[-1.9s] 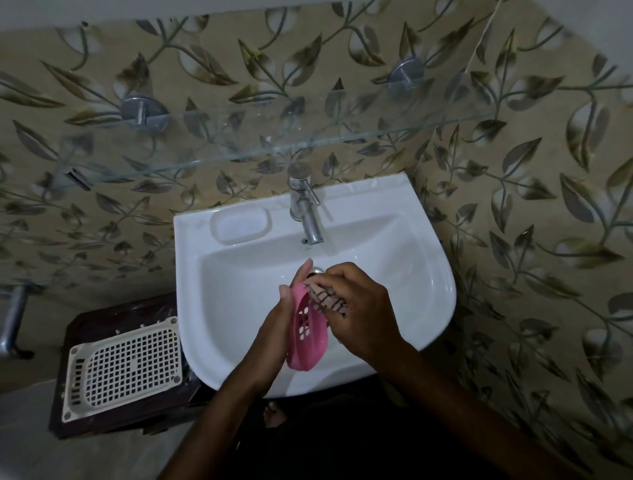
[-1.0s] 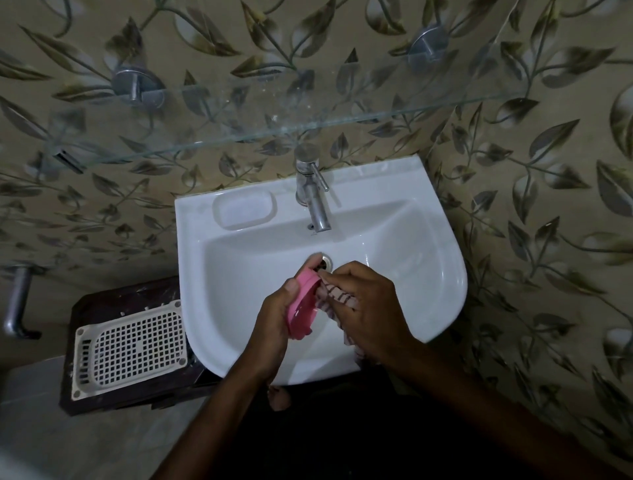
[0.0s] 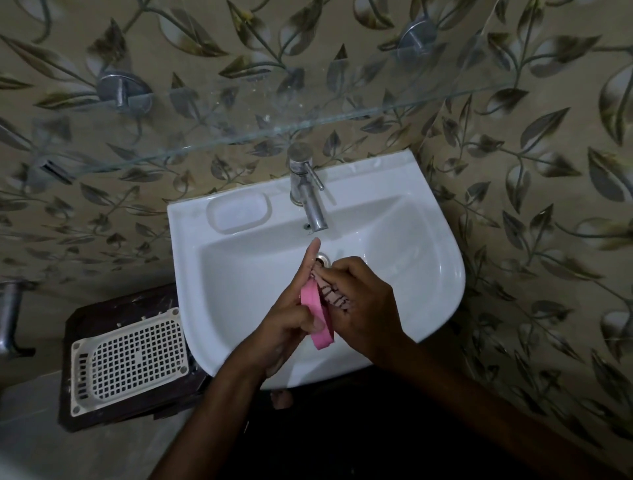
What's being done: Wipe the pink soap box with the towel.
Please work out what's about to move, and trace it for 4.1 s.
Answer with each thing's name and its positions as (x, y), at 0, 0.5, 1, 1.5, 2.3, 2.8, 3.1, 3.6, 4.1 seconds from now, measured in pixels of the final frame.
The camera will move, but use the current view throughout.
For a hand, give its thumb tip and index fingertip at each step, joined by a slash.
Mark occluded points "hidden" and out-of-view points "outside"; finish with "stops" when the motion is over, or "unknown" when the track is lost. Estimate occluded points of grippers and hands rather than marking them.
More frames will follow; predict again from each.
pink soap box: (315, 313) (312, 320) (311, 318) (308, 333) (304, 333) (302, 336) (303, 339) (298, 310) (303, 315)
checked towel: (331, 292) (354, 294) (350, 305) (335, 301) (343, 314) (337, 306) (327, 314) (334, 298) (326, 288)
left hand: (325, 333)/(327, 246) (316, 356)/(324, 257) (318, 360)/(341, 256) (314, 269)/(339, 272) (291, 279)/(331, 282) (292, 278)/(328, 282) (286, 290)/(330, 290) (303, 282)/(305, 243) (293, 276)/(323, 272)
right hand: (323, 291)/(322, 264) (345, 286)/(336, 267) (358, 264)/(346, 280) (335, 292)/(325, 274) (322, 294)/(322, 276) (318, 296)/(313, 278) (313, 301)/(305, 286) (320, 280)/(313, 255) (318, 282)/(309, 260)

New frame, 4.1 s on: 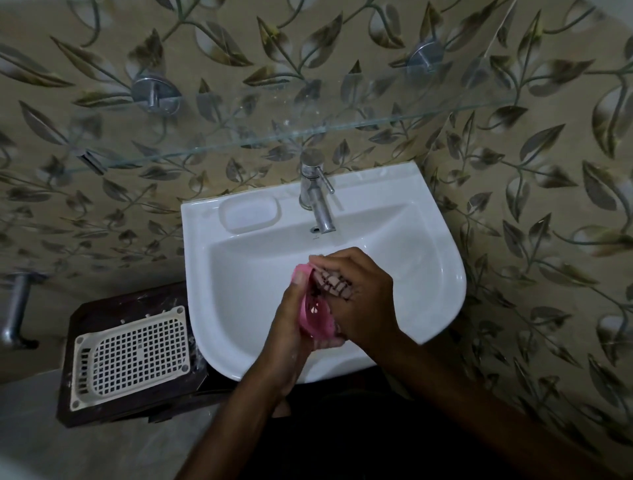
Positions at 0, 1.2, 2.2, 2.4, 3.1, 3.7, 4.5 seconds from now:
pink soap box: (313, 307) (302, 305) (304, 313) (292, 305) (270, 295) (301, 300) (294, 299)
checked towel: (334, 284) (340, 290) (350, 295) (350, 290) (351, 277) (349, 284) (361, 294)
left hand: (305, 268)/(332, 268) (328, 306)/(319, 249) (323, 318)/(317, 269) (307, 310)/(300, 269) (270, 288)/(286, 272) (319, 334)/(314, 280) (327, 323)/(296, 249)
right hand: (327, 278)/(319, 256) (327, 283)/(317, 269) (333, 260)/(327, 251) (341, 271)/(341, 259) (353, 296)/(344, 265) (349, 272)/(346, 244) (360, 257)/(357, 239)

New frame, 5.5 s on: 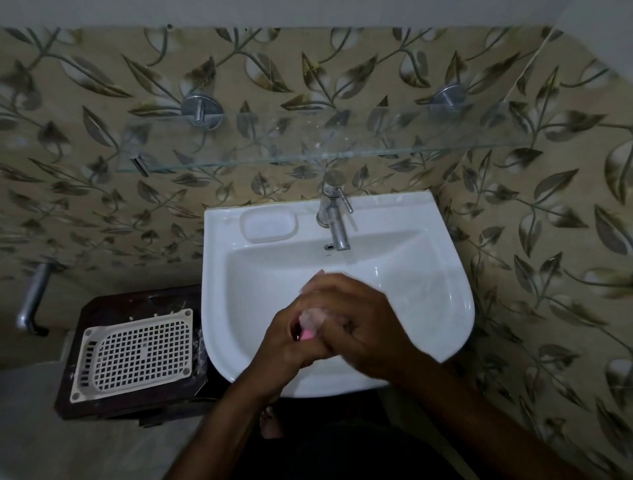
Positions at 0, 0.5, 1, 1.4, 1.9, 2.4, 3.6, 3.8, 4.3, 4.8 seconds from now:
pink soap box: (308, 333) (317, 316) (311, 322) (322, 320) (331, 317) (333, 321) (326, 322) (321, 332) (332, 324) (331, 328)
checked towel: (318, 320) (350, 313) (327, 301) (341, 309) (365, 323) (363, 321) (353, 312) (347, 308) (357, 314) (358, 337)
left hand: (339, 346)/(339, 308) (342, 340)/(342, 281) (344, 341)/(354, 321) (342, 339)/(352, 307) (339, 353)/(349, 270) (344, 361)/(354, 315) (337, 295)/(324, 258) (339, 312)/(350, 306) (343, 310)/(348, 298) (342, 318)/(350, 295)
right hand: (318, 304)/(303, 301) (340, 272)/(325, 273) (318, 292)/(307, 291) (332, 287)/(320, 286) (360, 272)/(341, 271) (351, 277)/(334, 282) (344, 285)/(330, 284) (333, 293)/(319, 292) (350, 282)/(331, 281) (351, 285)/(330, 289)

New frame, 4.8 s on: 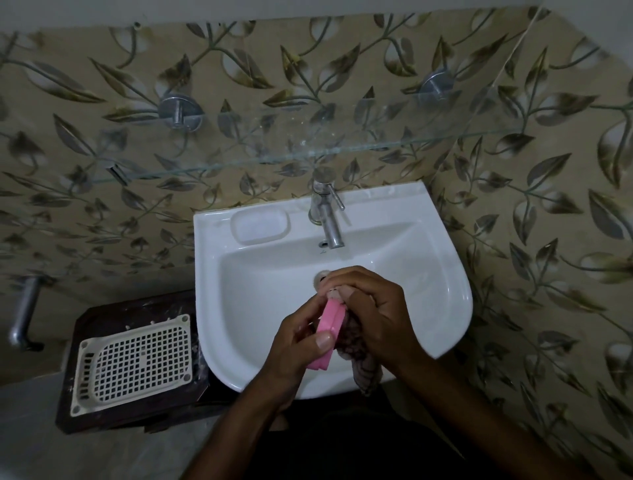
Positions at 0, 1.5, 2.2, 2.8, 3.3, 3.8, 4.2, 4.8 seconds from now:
pink soap box: (327, 331) (331, 325) (324, 323) (302, 328) (322, 318) (313, 300) (310, 299) (299, 318)
checked towel: (355, 338) (365, 335) (359, 342) (333, 326) (358, 329) (344, 287) (345, 320) (350, 334)
left hand: (338, 321)/(345, 295) (347, 360)/(336, 288) (343, 352)/(341, 309) (321, 341)/(333, 317) (349, 333)/(341, 287) (328, 304)/(322, 285) (322, 300)/(337, 283) (284, 322)/(319, 296)
right hand: (345, 286)/(324, 290) (345, 277)/(330, 280) (343, 281)/(325, 288) (313, 289)/(299, 292) (346, 277)/(328, 283) (332, 275)/(322, 274) (346, 265)/(325, 267) (342, 276)/(325, 276)

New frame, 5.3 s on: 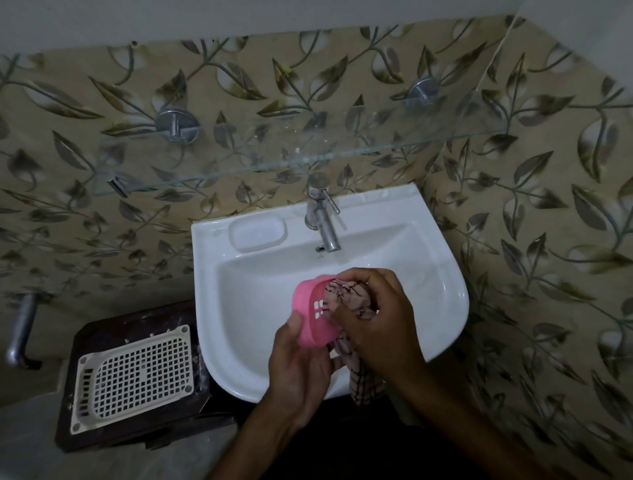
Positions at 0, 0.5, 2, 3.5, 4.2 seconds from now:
pink soap box: (315, 311) (307, 307) (304, 296) (271, 275) (293, 329)
checked towel: (353, 319) (333, 342) (329, 322) (351, 343) (338, 307)
left hand: (315, 309)/(340, 299) (298, 315)/(334, 296) (338, 321)/(331, 280) (236, 273)/(262, 268) (260, 289)/(310, 293)
right hand: (333, 301)/(346, 277) (333, 349)/(312, 324) (319, 293)/(308, 288) (325, 305)/(346, 288) (323, 308)/(318, 288)

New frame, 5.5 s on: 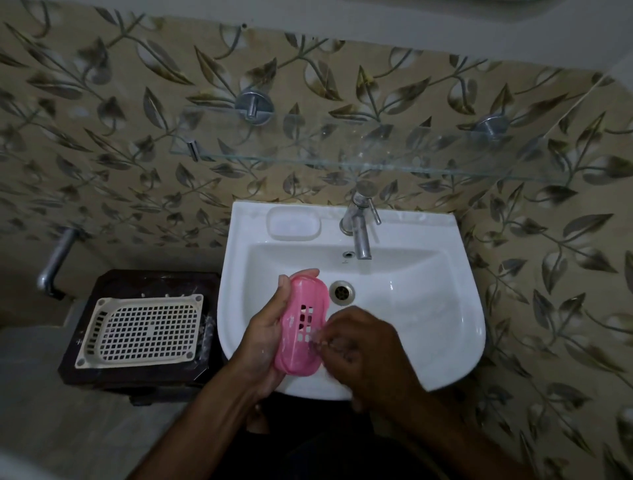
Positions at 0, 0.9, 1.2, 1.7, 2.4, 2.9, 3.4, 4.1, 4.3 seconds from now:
pink soap box: (303, 325) (303, 306) (306, 304) (321, 248) (320, 266) (321, 278) (324, 288) (338, 295) (344, 301)
checked towel: (339, 347) (339, 339) (330, 372) (353, 329) (354, 330) (360, 320) (357, 344) (352, 350) (358, 351)
left hand: (288, 275)/(325, 275) (281, 262)/(318, 258) (289, 266)/(306, 259) (298, 214)/(318, 201) (301, 232)/(311, 224) (299, 245)/(314, 234) (307, 240)/(347, 253) (337, 277)/(334, 254) (336, 280)/(341, 264)
right hand: (320, 345)/(317, 338) (318, 340)/(319, 330) (306, 347)/(307, 336) (328, 327)/(339, 318) (336, 312)/(336, 301) (343, 320)/(341, 308) (334, 340)/(341, 324) (336, 341)/(337, 328) (345, 345)/(345, 330)

